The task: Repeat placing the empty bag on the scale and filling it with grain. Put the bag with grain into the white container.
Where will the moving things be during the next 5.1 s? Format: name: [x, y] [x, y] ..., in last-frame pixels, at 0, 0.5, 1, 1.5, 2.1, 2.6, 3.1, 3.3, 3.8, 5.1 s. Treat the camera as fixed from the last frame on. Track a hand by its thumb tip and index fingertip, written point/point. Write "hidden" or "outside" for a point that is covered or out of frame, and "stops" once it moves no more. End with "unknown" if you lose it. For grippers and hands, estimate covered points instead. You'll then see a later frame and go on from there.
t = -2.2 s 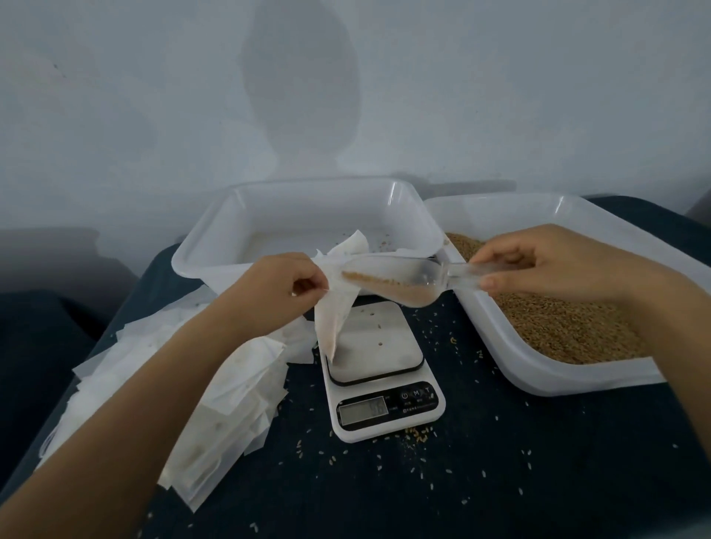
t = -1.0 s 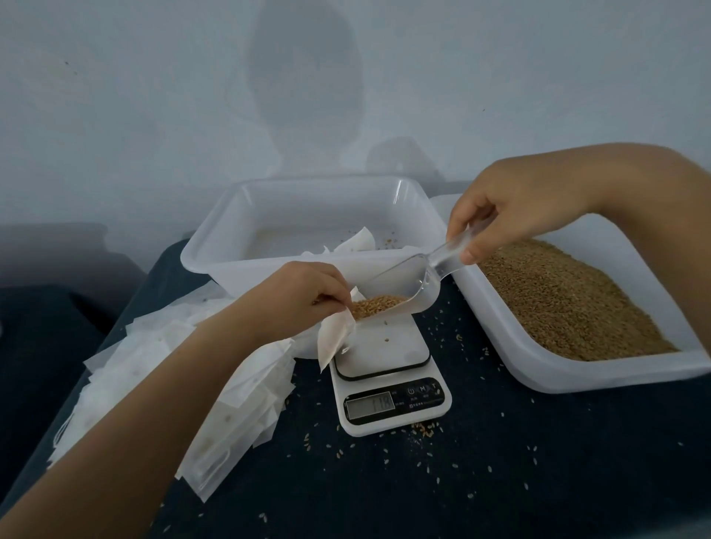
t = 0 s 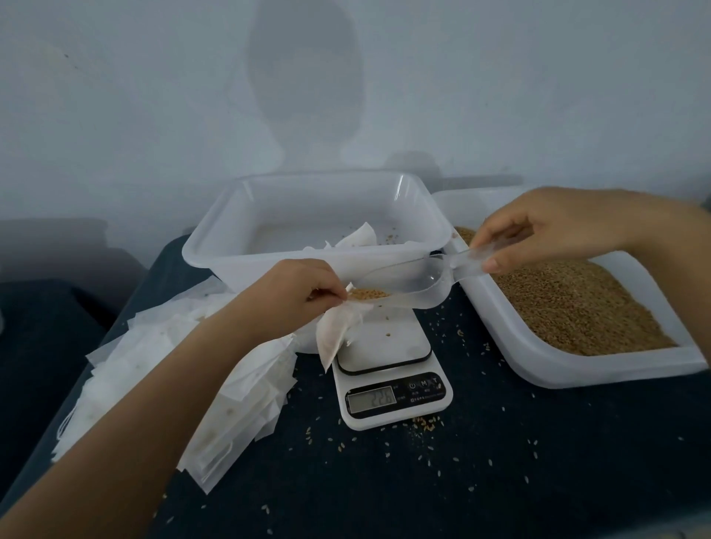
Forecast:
clear plastic scoop: [422, 280] [500, 224] [507, 280] stops
small white drawstring bag: [337, 329] [366, 312] [393, 322] [380, 325] [380, 323] [380, 323] [380, 323] [365, 322] [331, 203] hidden
small white drawstring bag: hidden hidden hidden hidden hidden hidden hidden hidden [263, 347] [271, 323]
left hand: [339, 296]/[345, 298] [368, 281]/[375, 285] [401, 302]/[413, 273] [342, 333]/[349, 309] [338, 340]/[345, 325] [338, 345]/[347, 332] [339, 346]/[348, 333] [332, 346]/[341, 333] [276, 364]/[280, 345] [252, 305]/[270, 307]
right hand: [486, 268]/[462, 263] [535, 240]/[534, 246] [514, 277]/[546, 296] [454, 269]/[448, 283] [403, 304]/[414, 320] [401, 307]/[424, 318] [395, 299]/[402, 315] [369, 289]/[384, 299] [315, 161]/[328, 165] [296, 325]/[289, 305]

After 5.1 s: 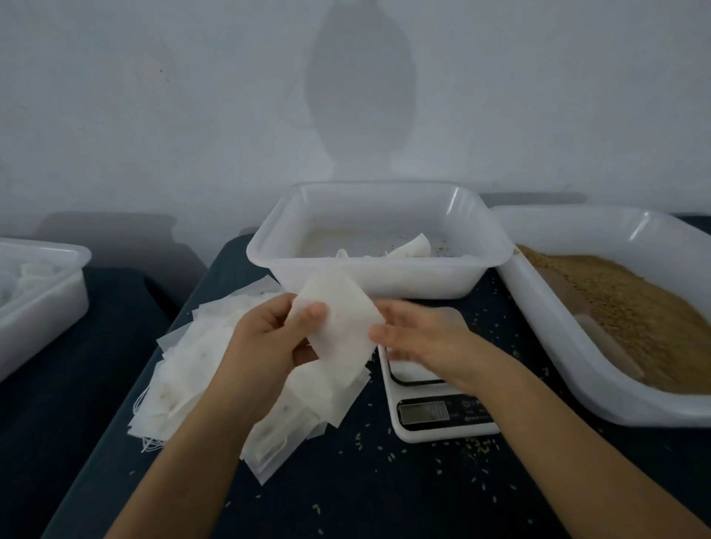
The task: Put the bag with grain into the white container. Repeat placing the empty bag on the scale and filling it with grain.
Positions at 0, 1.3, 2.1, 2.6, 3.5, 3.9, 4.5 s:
clear plastic scoop: [573, 308] [573, 308] [573, 308] [568, 302] [550, 276] [573, 248] [506, 278]
small white drawstring bag: [338, 325] [439, 329] [459, 344] [456, 341] [435, 326] [427, 316] [399, 309]
left hand: [322, 305]/[336, 309] [435, 367]/[423, 356] [462, 336]/[442, 340] [436, 338]/[443, 333] [425, 322]/[427, 314] [411, 304]/[420, 297] [388, 295]/[397, 294]
right hand: [364, 328]/[352, 309] [444, 330]/[442, 337] [450, 322]/[453, 327] [584, 324]/[606, 332] [577, 280]/[590, 295] [610, 263]/[617, 264] [591, 299]/[557, 289]

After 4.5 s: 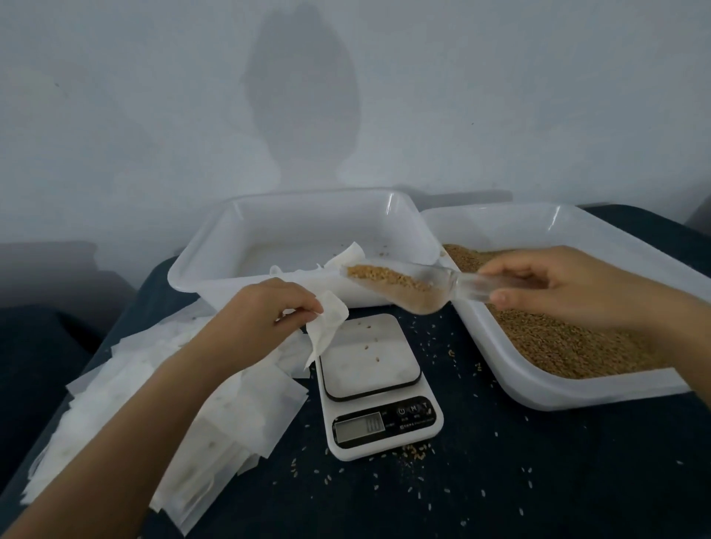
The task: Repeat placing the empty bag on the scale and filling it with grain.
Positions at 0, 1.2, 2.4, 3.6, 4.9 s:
clear plastic scoop: [420, 284] [419, 311] [416, 308] [415, 271] [430, 274]
small white drawstring bag: [324, 325] [331, 358] [331, 360] [377, 350] [382, 356]
left hand: [312, 312]/[322, 309] [351, 328]/[358, 329] [351, 325]/[357, 326] [379, 319]/[395, 292] [391, 319]/[431, 310]
right hand: [492, 299]/[467, 291] [469, 291]/[452, 290] [468, 283]/[451, 281] [477, 302]/[461, 281] [495, 315]/[475, 292]

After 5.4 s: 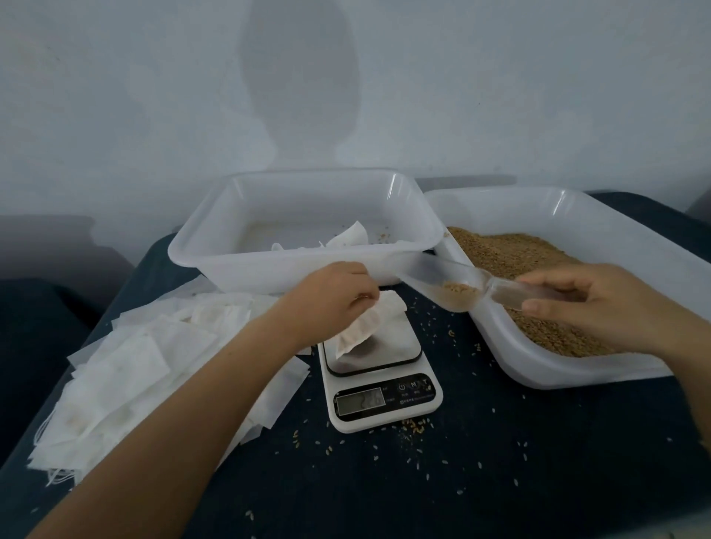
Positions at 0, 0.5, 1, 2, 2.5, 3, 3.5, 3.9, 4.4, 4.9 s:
clear plastic scoop: [455, 284] [435, 292] [423, 266] [413, 258] [440, 245] [447, 227] [496, 275] stops
small white drawstring bag: [368, 323] [353, 316] [351, 316] [351, 316] [355, 318] [377, 331] [377, 331] [377, 331] [369, 333] [354, 307]
left hand: [373, 294]/[374, 300] [349, 285]/[352, 285] [348, 287]/[352, 290] [350, 286]/[355, 287] [355, 286]/[360, 286] [381, 304]/[392, 267] [353, 312]/[362, 284] [338, 329]/[345, 301] [317, 353]/[327, 327] [296, 362]/[310, 336]
right hand: [527, 309]/[502, 282] [518, 297]/[476, 268] [478, 230]/[455, 230] [465, 231]/[426, 217] [526, 260]/[490, 229] [492, 268]/[491, 239] [507, 288]/[513, 309] [494, 264]/[482, 244] [384, 310]/[412, 333] [349, 285]/[350, 282]

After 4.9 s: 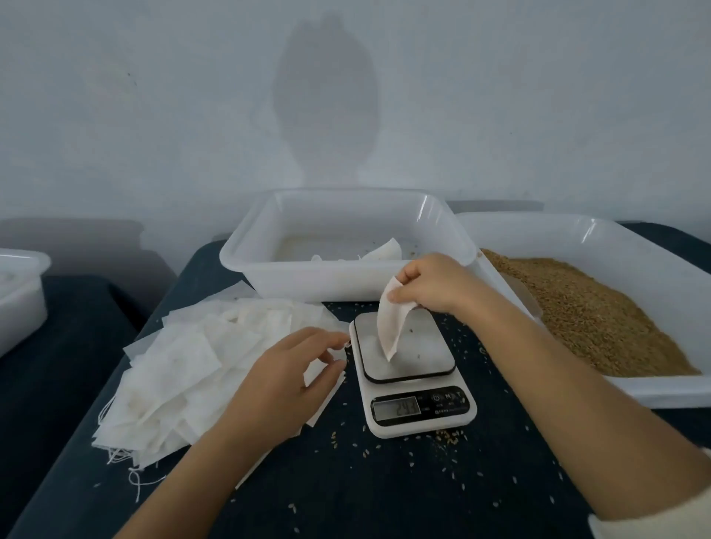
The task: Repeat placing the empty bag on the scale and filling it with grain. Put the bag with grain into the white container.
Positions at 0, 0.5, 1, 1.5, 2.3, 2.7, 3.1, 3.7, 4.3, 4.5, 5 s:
clear plastic scoop: [524, 297] [524, 297] [524, 297] [524, 297] [524, 297] [524, 297] [524, 297] [524, 297] [518, 298] [532, 287] [510, 282]
small white drawstring bag: [392, 317] [347, 220] [336, 251] [344, 252] stops
small white drawstring bag: [324, 389] [324, 389] [324, 389] [317, 401] [352, 396] [394, 360] [418, 382] [417, 369] [426, 354] [412, 345] [409, 341]
left hand: [343, 363]/[356, 339] [312, 338]/[321, 321] [293, 340]/[300, 322] [317, 393]/[301, 358] [343, 366]/[342, 366] [360, 369]/[348, 347] [400, 380]/[414, 376] [415, 348]/[411, 353] [418, 332]/[407, 338] [406, 326]/[402, 325] [401, 327]/[407, 323]
right hand: [388, 296]/[389, 293] [352, 195]/[353, 196] [355, 249]/[357, 260] [330, 270]/[328, 283] [368, 376]/[372, 388] [412, 362]/[422, 376] [398, 382]/[421, 396] [425, 339]/[441, 360] [535, 331]/[546, 331] [547, 286]/[575, 300] [513, 275]/[530, 286]

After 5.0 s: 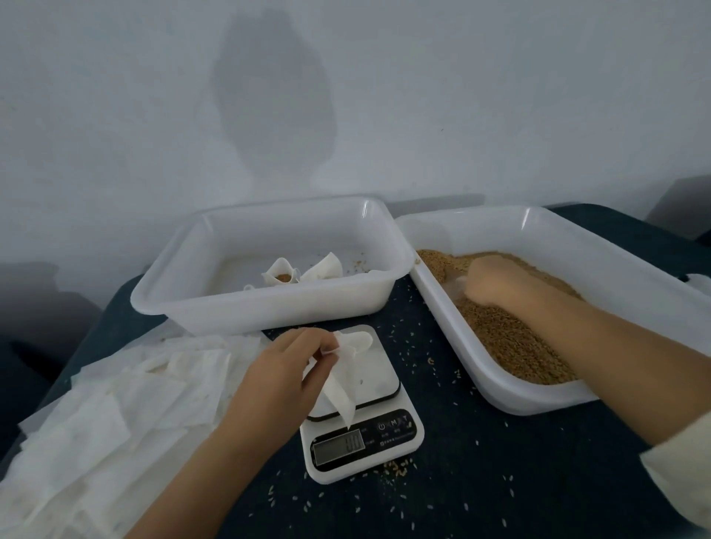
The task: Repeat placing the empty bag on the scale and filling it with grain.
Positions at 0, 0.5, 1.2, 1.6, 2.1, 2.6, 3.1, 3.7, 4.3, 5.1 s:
clear plastic scoop: [453, 284] [451, 265] [449, 275] [456, 266] [452, 255] [407, 327] [410, 333] [414, 326] [409, 319] [404, 309]
small white drawstring bag: [344, 372] [341, 375] [336, 381] [351, 368] [332, 354] [317, 368] [323, 375] stops
left hand: [333, 359]/[337, 355] [334, 357]/[338, 355] [330, 362]/[335, 362] [344, 342]/[348, 340] [325, 329]/[331, 333] [320, 336]/[322, 341] [344, 344]/[349, 343] [351, 346]/[357, 344] [347, 342]/[352, 343] [343, 337]/[348, 336]
right hand: [453, 279]/[472, 287] [465, 265]/[484, 281] [458, 275]/[470, 292] [473, 267]/[486, 281] [491, 270]/[481, 257] [457, 330]/[432, 317] [461, 325]/[441, 320] [457, 314]/[445, 314] [451, 306]/[439, 304] [451, 294]/[434, 292]

